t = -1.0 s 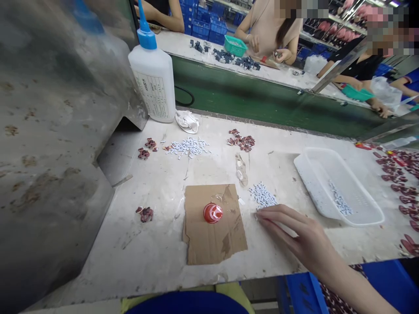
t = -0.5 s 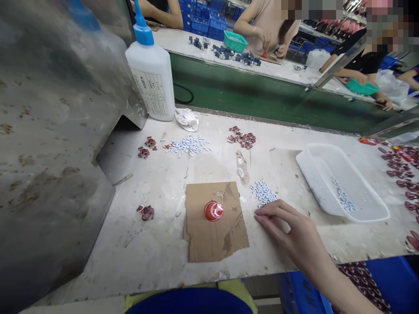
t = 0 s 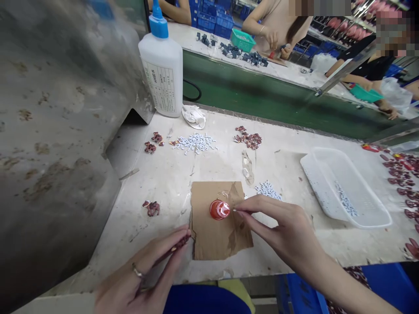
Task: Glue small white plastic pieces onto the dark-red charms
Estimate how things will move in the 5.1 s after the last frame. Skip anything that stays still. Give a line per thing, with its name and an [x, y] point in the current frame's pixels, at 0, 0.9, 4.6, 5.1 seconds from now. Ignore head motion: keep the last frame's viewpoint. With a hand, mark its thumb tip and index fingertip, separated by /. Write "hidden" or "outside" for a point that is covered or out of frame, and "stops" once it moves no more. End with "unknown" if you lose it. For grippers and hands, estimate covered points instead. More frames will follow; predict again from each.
dark-red charm: hidden hidden [179, 246] [190, 242]
small white plastic piece: [234, 210] [222, 244] hidden hidden
right hand: [243, 211]/[236, 213] [229, 246]/[228, 253] [264, 224]/[260, 220] [256, 215]/[253, 218]

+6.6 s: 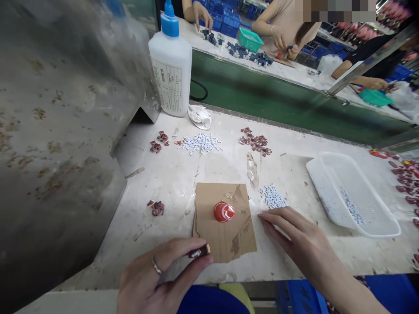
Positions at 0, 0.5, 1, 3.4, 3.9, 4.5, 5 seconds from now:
dark-red charm: [200, 251] [202, 247] [215, 249] hidden hidden hidden hidden
dark-red charm: hidden hidden hidden hidden hidden [200, 255] [201, 247]
small white plastic piece: [259, 215] [235, 212] [236, 230] hidden hidden hidden hidden
small white plastic piece: hidden hidden hidden hidden [253, 207] [237, 212] [234, 212]
left hand: [202, 252]/[201, 244] [202, 250]/[207, 243] [214, 251]/[216, 242] unknown
right hand: [271, 222]/[260, 218] [246, 213]/[237, 215] [245, 230]/[237, 235] [271, 206]/[263, 204] [264, 212]/[255, 210] [245, 212]/[239, 216] [244, 215]/[235, 217]

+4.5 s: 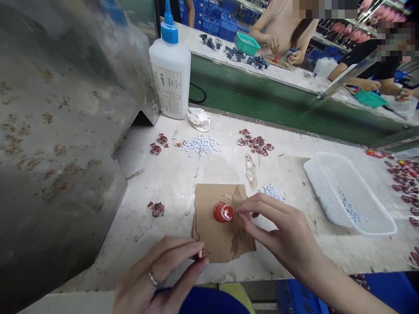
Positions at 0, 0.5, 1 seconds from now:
dark-red charm: [200, 255] [201, 247] [215, 247]
small white plastic piece: [236, 212] [233, 213] [234, 232]
left hand: [196, 256]/[203, 249] [199, 251]/[202, 242] [214, 251]/[216, 242]
right hand: [244, 213]/[238, 216] [243, 215]/[234, 217] [245, 233]/[235, 236]

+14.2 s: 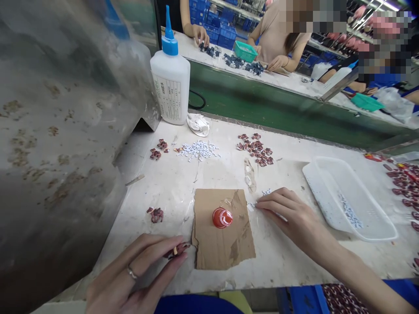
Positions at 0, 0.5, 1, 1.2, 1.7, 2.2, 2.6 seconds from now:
dark-red charm: [176, 251] [185, 246] [191, 246] [192, 246] [217, 255] [222, 253] [223, 250]
small white plastic piece: hidden hidden [232, 219] [231, 218] [228, 249] [231, 248] [233, 247]
left hand: [177, 256]/[183, 245] [181, 251]/[188, 239] [186, 254]/[193, 241] [189, 256]/[194, 244] [216, 262]/[222, 251] [216, 261]/[225, 254] [221, 259]/[228, 248]
right hand: [265, 209]/[257, 209] [261, 203]/[258, 206] [241, 220]/[233, 222] [241, 218]/[232, 223] [235, 251]/[235, 261] [239, 262]/[222, 259] [235, 263]/[229, 245]

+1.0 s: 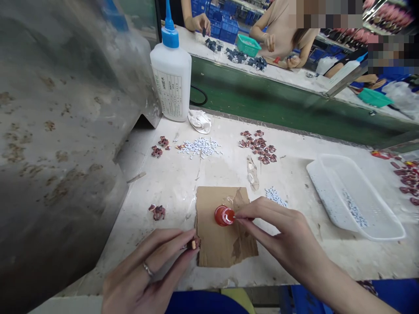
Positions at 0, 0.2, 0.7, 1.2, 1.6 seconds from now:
dark-red charm: [193, 244] [194, 244] [219, 253] [225, 251] [225, 248]
small white plastic piece: [234, 217] [234, 216] [230, 248] [233, 246] [236, 245]
left hand: [188, 251]/[195, 239] [190, 254]/[196, 243] [218, 260]/[224, 249] [218, 259]/[227, 253] [223, 257]/[231, 246]
right hand: [244, 218]/[235, 220] [243, 216]/[234, 221] [238, 250]/[237, 260] [241, 261]/[224, 258] [238, 261]/[231, 243]

